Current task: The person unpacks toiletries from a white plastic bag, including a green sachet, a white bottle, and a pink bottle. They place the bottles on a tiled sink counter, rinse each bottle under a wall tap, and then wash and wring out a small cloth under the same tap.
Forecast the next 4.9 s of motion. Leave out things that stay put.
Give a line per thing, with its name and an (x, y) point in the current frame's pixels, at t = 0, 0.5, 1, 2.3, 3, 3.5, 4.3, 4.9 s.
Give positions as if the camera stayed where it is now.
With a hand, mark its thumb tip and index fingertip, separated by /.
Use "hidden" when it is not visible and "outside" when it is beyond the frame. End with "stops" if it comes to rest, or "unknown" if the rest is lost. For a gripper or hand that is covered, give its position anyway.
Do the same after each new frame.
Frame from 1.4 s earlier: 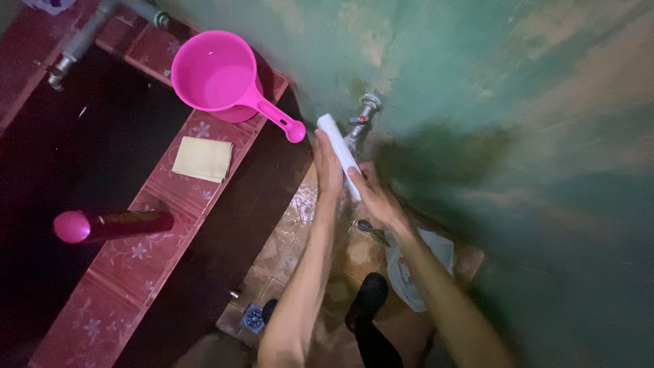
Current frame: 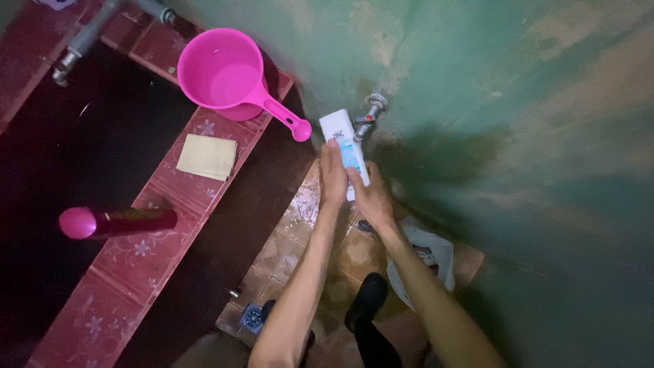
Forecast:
white shampoo bottle: (346, 151) (347, 155) (340, 147) (124, 303) (89, 313) (80, 299) stops
pink shampoo bottle: (116, 222) (116, 222) (116, 222) (116, 222) (116, 222) (127, 230) (331, 179) (374, 159)
left hand: (331, 143)/(342, 144) (347, 148)/(337, 130) (339, 153)/(340, 144) (139, 314)/(119, 303) (98, 327)/(72, 316) (140, 336)/(128, 335) (335, 189)/(311, 164) (365, 142)/(352, 129)
right hand: (352, 169)/(357, 169) (349, 179)/(356, 165) (345, 189)/(354, 156) (133, 321)/(121, 296) (108, 322)/(96, 295) (94, 270)/(104, 230) (337, 206)/(347, 184) (381, 188)/(392, 168)

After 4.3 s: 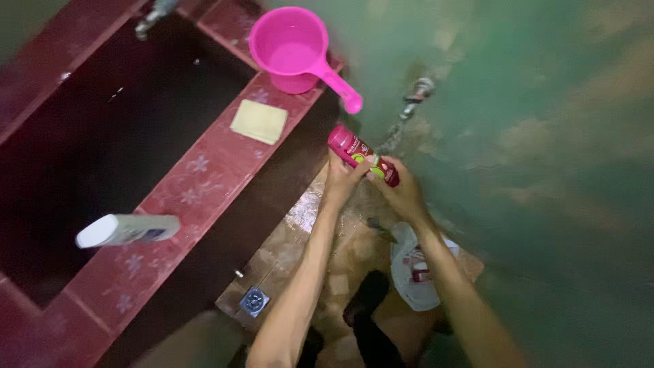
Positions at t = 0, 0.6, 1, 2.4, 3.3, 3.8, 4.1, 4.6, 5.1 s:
pink shampoo bottle: (363, 156) (400, 147) (404, 156) (376, 139) (393, 147) (400, 150) (401, 156) (392, 145) (379, 145)
left hand: (371, 159)/(350, 137) (399, 126)/(388, 114) (407, 120)/(400, 119) (353, 122)/(354, 136) (392, 115)/(381, 106) (409, 122)/(392, 106) (397, 115)/(396, 112) (388, 126)/(386, 126) (372, 136)/(366, 132)
right hand: (369, 176)/(379, 160) (406, 169)/(417, 156) (410, 175)/(424, 158) (375, 146)/(385, 117) (400, 173)/(412, 148) (404, 173)/(421, 148) (406, 175)/(423, 151) (405, 167)/(421, 137) (402, 146)/(406, 122)

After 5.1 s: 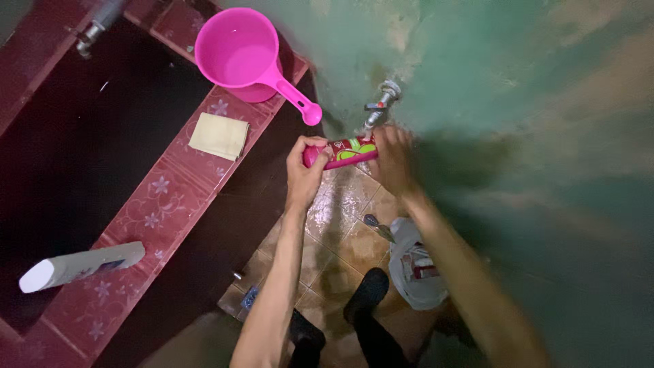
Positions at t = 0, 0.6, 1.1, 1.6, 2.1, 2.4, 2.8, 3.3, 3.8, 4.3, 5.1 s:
pink shampoo bottle: (345, 152) (347, 157) (384, 159) (369, 152) (351, 150) (332, 153) (334, 159) (383, 162) (380, 158) (360, 154) (340, 151)
left hand: (328, 149)/(322, 145) (328, 148)/(322, 140) (359, 120)/(362, 129) (335, 122)/(351, 138) (322, 135)/(328, 140) (306, 150)/(308, 145) (314, 160)/(313, 150) (358, 141)/(357, 134) (360, 125)/(352, 129) (341, 141)/(330, 133) (319, 165)/(301, 159)
right hand: (368, 153)/(369, 127) (361, 175)/(372, 147) (386, 181)/(412, 165) (383, 176)/(403, 151) (371, 154)/(373, 135) (343, 168)/(335, 133) (363, 150)/(365, 134) (410, 176)/(410, 172) (388, 181)/(399, 166) (382, 177)/(390, 155) (370, 139)/(371, 126)

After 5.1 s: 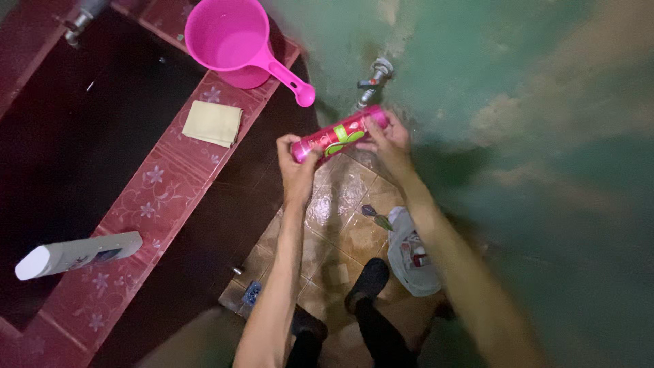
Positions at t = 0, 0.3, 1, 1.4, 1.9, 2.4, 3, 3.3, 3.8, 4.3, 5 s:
pink shampoo bottle: (339, 134) (349, 137) (359, 135) (375, 129) (364, 134) (340, 127) (376, 137) (375, 145) (373, 145) (368, 132) (329, 133)
left hand: (318, 147)/(300, 142) (350, 161)/(333, 140) (337, 139)/(341, 114) (370, 138)/(380, 113) (338, 106)/(341, 111) (303, 120)/(306, 121) (352, 116)/(344, 105) (344, 104)/(344, 107) (357, 115)/(356, 129) (338, 120)/(339, 118) (331, 133)/(313, 118)
right hand: (369, 121)/(370, 109) (351, 126)/(361, 104) (377, 130)/(374, 129) (386, 153)/(399, 131) (389, 149)/(394, 130) (332, 135)/(335, 106) (390, 156)/(408, 139) (384, 177)/(403, 153) (393, 173)/(399, 145) (354, 157)/(354, 116) (362, 102)/(378, 81)

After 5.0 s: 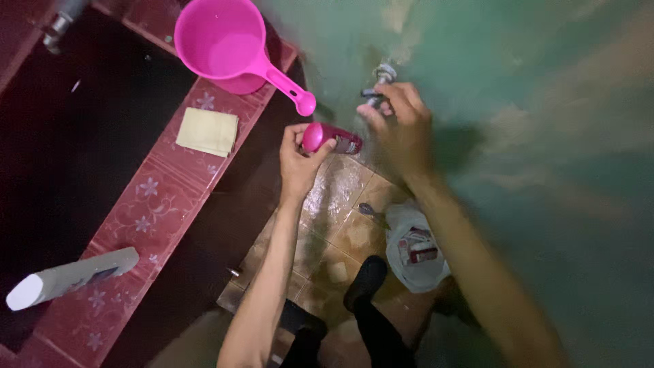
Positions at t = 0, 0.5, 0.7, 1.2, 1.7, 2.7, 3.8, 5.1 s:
white shampoo bottle: (74, 277) (74, 277) (74, 277) (74, 277) (95, 291) (111, 286) (126, 277) (131, 266)
pink shampoo bottle: (331, 140) (321, 151) (301, 161) (231, 211) (165, 222) (162, 228) (160, 230) (149, 232)
wall tap lever with red dot: (373, 92) (387, 85) (401, 70) stops
left hand: (334, 140)/(315, 125) (315, 165)/(298, 139) (288, 188)/(265, 156) (177, 274)/(143, 247) (101, 312)/(34, 298) (91, 317)/(67, 304) (90, 325)/(61, 309) (209, 181)/(203, 175)
right hand: (367, 110)/(383, 89) (362, 91)/(376, 78) (320, 157)/(319, 123) (173, 270)/(171, 231) (89, 291)/(86, 247) (101, 287)/(84, 252) (99, 295)/(79, 254) (241, 173)/(241, 158)

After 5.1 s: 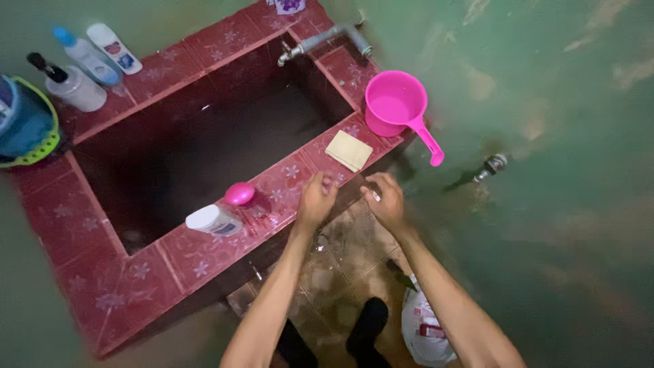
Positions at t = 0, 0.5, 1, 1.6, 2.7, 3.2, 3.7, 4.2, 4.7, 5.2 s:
small pale yellow cloth: (348, 150) (354, 150) (387, 169) (458, 203) (472, 206) (465, 199) (456, 203) (462, 203) (459, 196) (458, 205)
left hand: (336, 183)/(329, 176) (345, 150)/(333, 149) (390, 179)/(384, 169) (472, 200)/(470, 190) (485, 195)/(486, 191) (487, 189)/(481, 182) (469, 195)/(462, 180) (473, 188)/(467, 183) (486, 192)/(479, 192) (479, 190)/(474, 186)
right hand: (363, 189)/(368, 178) (362, 166)/(364, 159) (397, 185)/(397, 177) (520, 202)/(528, 194) (492, 201)/(491, 197) (494, 194)/(490, 187) (475, 204)/(480, 188) (490, 198)/(493, 192) (483, 200)/(484, 191) (487, 201)/(491, 191)

